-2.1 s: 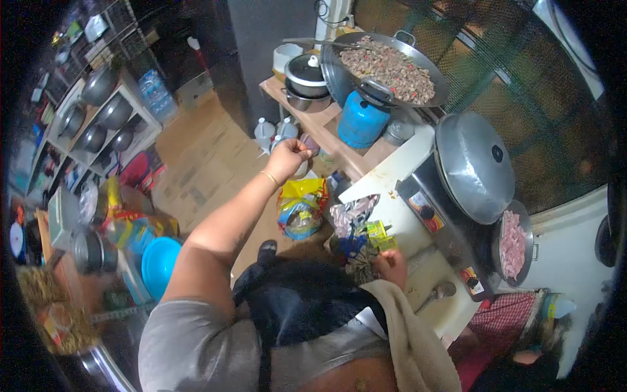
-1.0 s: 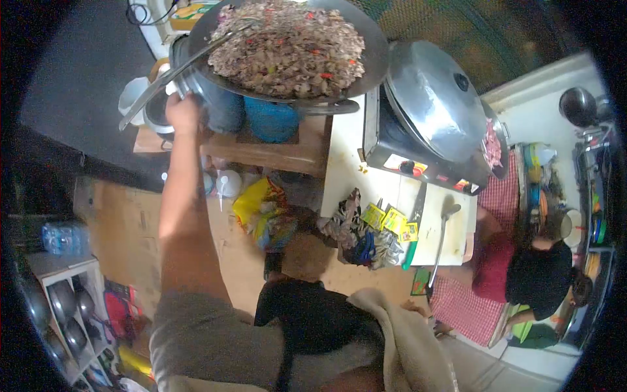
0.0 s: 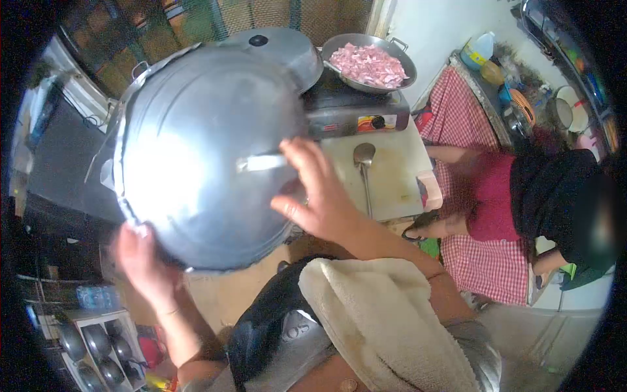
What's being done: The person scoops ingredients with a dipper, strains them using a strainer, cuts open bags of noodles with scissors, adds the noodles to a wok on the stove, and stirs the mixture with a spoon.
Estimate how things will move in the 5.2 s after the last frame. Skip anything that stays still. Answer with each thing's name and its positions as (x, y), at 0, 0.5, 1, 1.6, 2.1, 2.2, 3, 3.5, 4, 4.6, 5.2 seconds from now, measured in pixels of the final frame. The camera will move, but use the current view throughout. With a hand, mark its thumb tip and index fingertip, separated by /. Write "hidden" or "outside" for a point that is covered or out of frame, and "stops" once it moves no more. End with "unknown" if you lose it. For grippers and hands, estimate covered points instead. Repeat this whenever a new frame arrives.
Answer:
domed metal lid with loop handle: (211, 157) (388, 104) (372, 64) (359, 62) (373, 59) stops
left hand: (144, 227)/(141, 215) (319, 171)/(319, 162) (304, 272)/(299, 273) (314, 271)/(307, 269) (308, 217)/(308, 207) (321, 215)/(324, 205) (450, 257)/(451, 249) (432, 240)/(430, 234) (433, 235)/(429, 232) (445, 270)/(440, 272) (428, 293)/(421, 295)
right hand: (279, 198)/(289, 144) (431, 94)/(426, 81) (389, 39)/(382, 36) (379, 35)/(375, 25) (412, 222)/(412, 224) (416, 258)/(418, 263) (477, 287)/(471, 290) (523, 299)/(520, 299) (586, 267)/(583, 267) (592, 171)/(590, 168) (588, 160)/(587, 156)

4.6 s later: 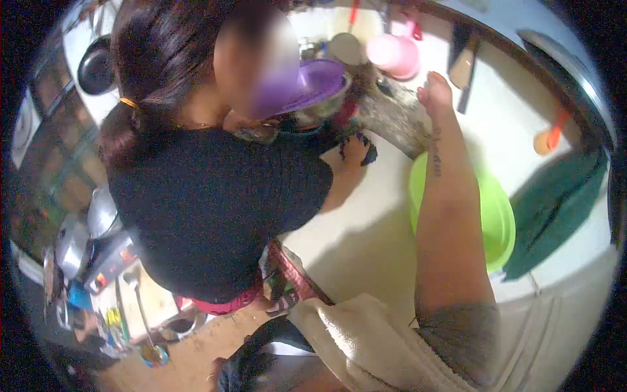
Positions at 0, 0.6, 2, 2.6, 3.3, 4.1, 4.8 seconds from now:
large aluminum lid with black knob: (72, 245) (72, 245) (72, 245) (72, 245) (71, 247) (62, 236) (103, 204)
pink plastic dipper: (394, 56) (390, 41) (97, 347) (95, 361) (101, 368) (119, 385) (114, 378)
left hand: (228, 358)/(227, 360) (235, 379)/(231, 381) (112, 368)/(108, 358) (107, 375)/(108, 375) (111, 381)/(111, 381) outside (123, 391)/outside
right hand: (428, 73)/(426, 75) (399, 68)/(400, 63) (102, 350)/(99, 348) (79, 327)/(76, 325) (59, 240)/(58, 229) (46, 221)/(47, 211) (90, 195)/(92, 185)

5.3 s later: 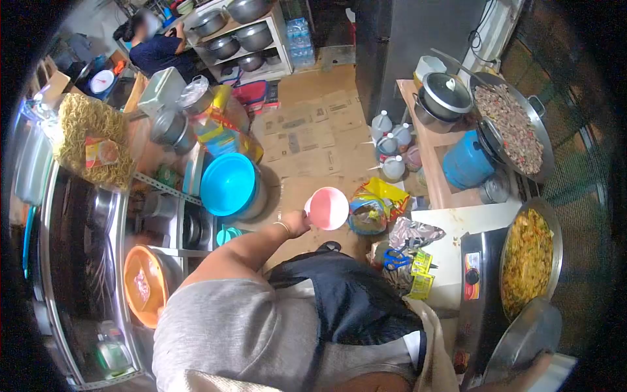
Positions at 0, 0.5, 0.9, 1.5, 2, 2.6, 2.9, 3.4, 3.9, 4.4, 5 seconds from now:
pink plastic dipper: (326, 209) (419, 223) (479, 228) (536, 263) (533, 297) (529, 302) (528, 299) (528, 296) (526, 289) (526, 284) (525, 279)
left hand: (309, 228)/(304, 221) (380, 240)/(384, 237) (434, 246)/(443, 243) (510, 244)/(519, 243) (520, 275)/(523, 276) (518, 286)/(516, 285) (518, 287)/(516, 285) (513, 281)/(512, 281) (510, 277)/(508, 276) (508, 274)/(508, 275) (510, 271)/(511, 275)
right hand: (540, 345)/(544, 349) (540, 353)/(542, 358) (529, 360)/(533, 362) (386, 378)/(388, 380) (332, 379)/(332, 380) (321, 376)/(319, 376) (323, 375)/(321, 376) (329, 379)/(323, 378) (328, 377)/(323, 377) (326, 377)/(325, 377) (323, 375)/(323, 375)

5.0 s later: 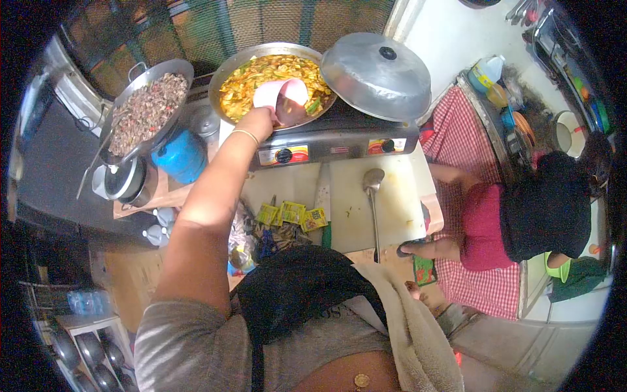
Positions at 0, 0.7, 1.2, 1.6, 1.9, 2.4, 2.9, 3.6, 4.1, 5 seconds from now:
pink plastic dipper: (280, 99) (277, 100) (275, 97) (275, 96) (281, 94) (276, 88) (264, 96) (280, 98) (278, 96) (299, 90)
left hand: (269, 122)/(274, 119) (264, 119)/(266, 118) (265, 114)/(264, 111) (263, 116)/(265, 120) (267, 112)/(270, 116) (263, 99)/(265, 105) (252, 107)/(246, 118) (253, 113)/(260, 114) (263, 102)/(268, 104) (276, 101)/(282, 107)
right hand: (404, 283)/(404, 282) (406, 285)/(406, 286) (406, 288)/(405, 289) (406, 290)/(407, 291) (403, 290)/(405, 291) (407, 279)/(409, 283) (406, 285)/(406, 284) (415, 318)/(414, 317) (462, 306)/(461, 307) (499, 253)/(497, 254)

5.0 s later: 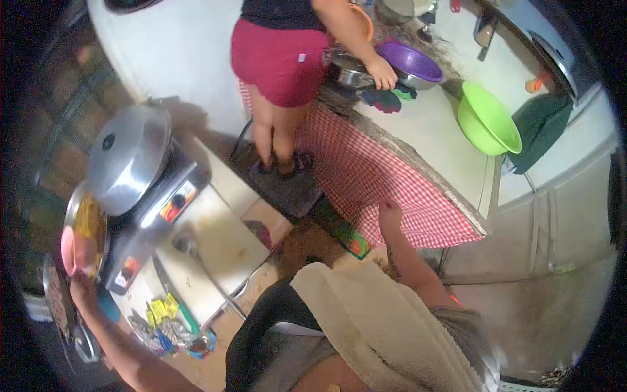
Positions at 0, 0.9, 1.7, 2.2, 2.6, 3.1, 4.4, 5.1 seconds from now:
pink plastic dipper: (78, 251) (175, 166) (437, 40) (417, 25) (409, 26) (401, 29) (402, 28) (414, 37)
mesh strainer with red handle: (395, 10) (395, 10) (395, 10) (395, 10) outside (447, 41) (419, 53) (422, 60)
left hand: (75, 272)/(78, 272) (155, 225)/(164, 217) (428, 46)/(427, 48) (410, 36)/(410, 37) (401, 37)/(401, 38) (393, 36)/(393, 39) (395, 36)/(392, 36) (405, 48)/(402, 46)
right hand: (382, 202)/(383, 202) (345, 132)/(342, 137) (463, 31)/(460, 29) (408, 20)/(409, 17) (406, 8)/(403, 6) (461, 51)/(463, 50) (427, 68)/(426, 69) (430, 72)/(429, 75)

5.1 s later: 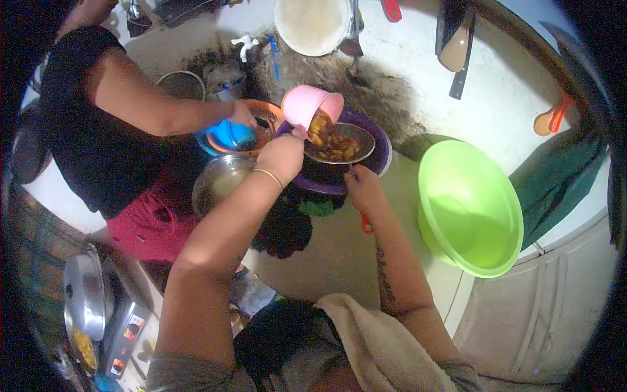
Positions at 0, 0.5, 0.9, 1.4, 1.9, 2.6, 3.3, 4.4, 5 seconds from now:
pink plastic dipper: (312, 111) (338, 100) (303, 89) (227, 130) (288, 173) outside hidden outside hidden
mesh strainer with red handle: (340, 144) (342, 144) (336, 140) (324, 133) (273, 142) outside hidden (66, 352) hidden
left hand: (294, 144)/(294, 137) (296, 146)/(299, 132) (280, 154)/(280, 147) (253, 168)/(258, 167) (293, 191)/(291, 195) outside outside outside unknown
right hand: (347, 175)/(351, 174) (347, 174)/(349, 175) (349, 171)/(350, 163) (352, 160)/(353, 155) (337, 185)/(345, 191) outside (80, 366)/(80, 365) (72, 350)/(72, 344) (75, 357)/(73, 353)

